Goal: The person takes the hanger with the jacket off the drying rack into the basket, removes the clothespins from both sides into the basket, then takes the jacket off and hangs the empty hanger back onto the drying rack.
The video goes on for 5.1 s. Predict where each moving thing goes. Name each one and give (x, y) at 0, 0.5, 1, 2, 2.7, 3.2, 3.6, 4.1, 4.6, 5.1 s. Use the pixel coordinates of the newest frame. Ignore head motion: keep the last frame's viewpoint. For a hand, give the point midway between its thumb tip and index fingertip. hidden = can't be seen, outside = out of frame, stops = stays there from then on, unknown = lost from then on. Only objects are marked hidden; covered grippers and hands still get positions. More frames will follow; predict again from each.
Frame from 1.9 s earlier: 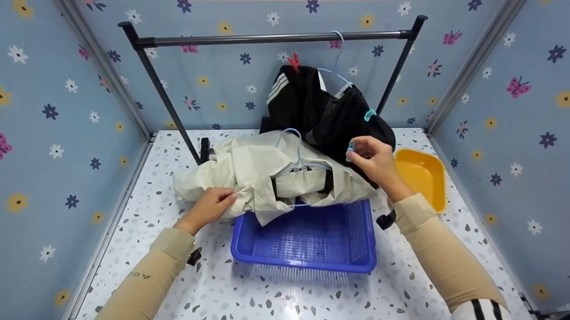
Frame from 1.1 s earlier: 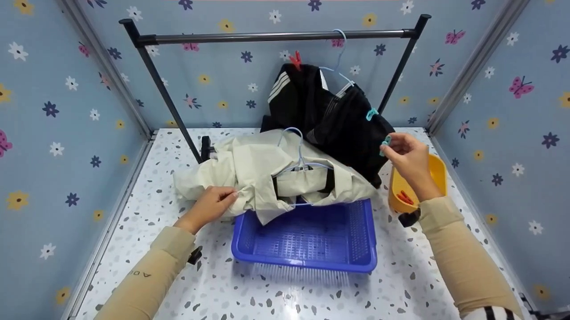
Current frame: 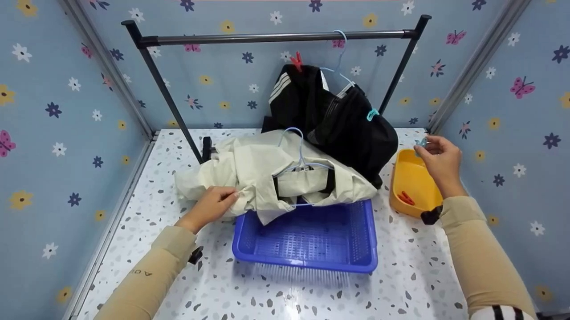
teal clothespin: (422, 142) (422, 156) (418, 171) (412, 191) stops
left hand: (230, 195) (231, 194) (229, 195) (233, 195) (237, 190) stops
right hand: (413, 138) (412, 150) (408, 167) (405, 188) (411, 168) (409, 154) (403, 144) (385, 138) (358, 140) (324, 145)

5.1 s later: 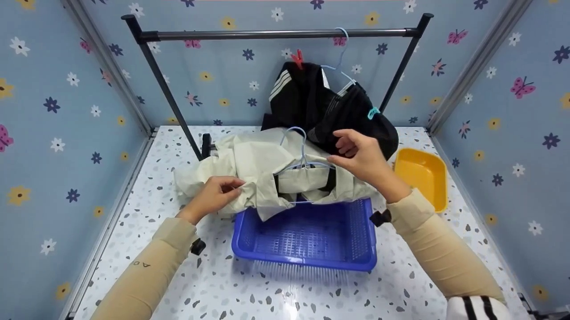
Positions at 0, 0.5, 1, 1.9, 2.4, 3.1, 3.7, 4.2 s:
light blue wire hanger: (304, 164) (302, 164) (301, 165) (303, 164) (311, 156) (322, 150) stops
left hand: (238, 184) (238, 185) (243, 181) (265, 169) (257, 161) (248, 158) (247, 171) (251, 177)
right hand: (325, 143) (298, 148) (293, 151) (297, 148) (308, 139) (326, 136) (332, 138) (332, 139)

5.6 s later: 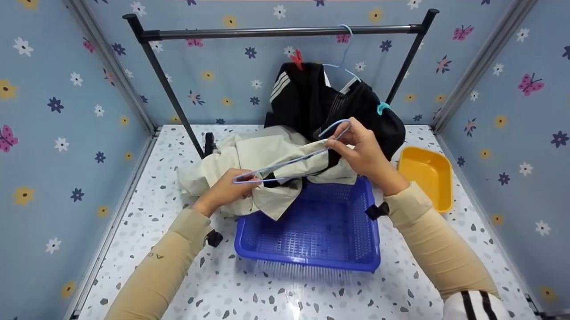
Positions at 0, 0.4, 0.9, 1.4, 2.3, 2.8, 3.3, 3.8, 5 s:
light blue wire hanger: (317, 153) (300, 151) (288, 129) (281, 118) (281, 114) (284, 84) (285, 82) (277, 94) (212, 96)
left hand: (253, 181) (254, 185) (257, 189) (259, 194) stops
right hand: (326, 136) (311, 127) (291, 117) (277, 98) (278, 97) (285, 67) (286, 62) (272, 81) (209, 98)

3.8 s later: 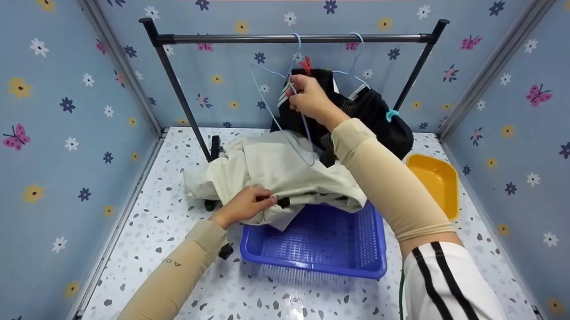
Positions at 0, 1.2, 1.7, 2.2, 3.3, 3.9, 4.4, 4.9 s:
light blue wire hanger: (287, 100) (223, 100) stops
left hand: (269, 199) (268, 200) (270, 199) (270, 199) (272, 204) (274, 207) (273, 207) (274, 229)
right hand: (282, 87) (220, 102) (254, 110) (289, 123) (333, 162) (346, 193) (348, 197) (344, 212)

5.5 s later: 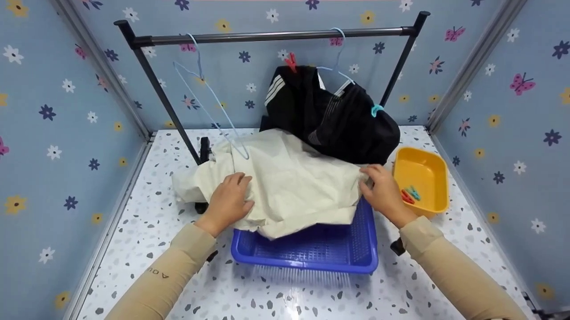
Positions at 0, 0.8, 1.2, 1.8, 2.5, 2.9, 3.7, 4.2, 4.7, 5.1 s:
beige jacket: (278, 182) (278, 183) (278, 183) (278, 183) (278, 183) (278, 184) (294, 186) (286, 183) (287, 179) (291, 182)
left hand: (245, 184) (241, 190) (206, 173) (186, 171) (188, 182) (195, 170) (255, 146) (306, 211) (300, 202) (293, 177)

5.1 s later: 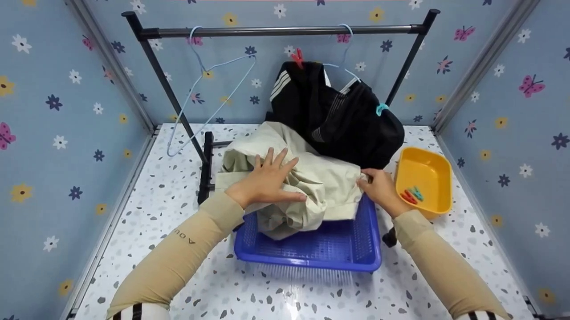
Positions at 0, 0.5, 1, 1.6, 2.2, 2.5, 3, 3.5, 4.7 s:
left hand: (297, 173) (300, 188) (297, 202) (246, 176) (244, 184) (241, 185) (238, 184) (235, 186) (239, 147)
right hand: (353, 172) (353, 172) (352, 172) (347, 160) (347, 156) (345, 147) (349, 150) (344, 190) (315, 151)

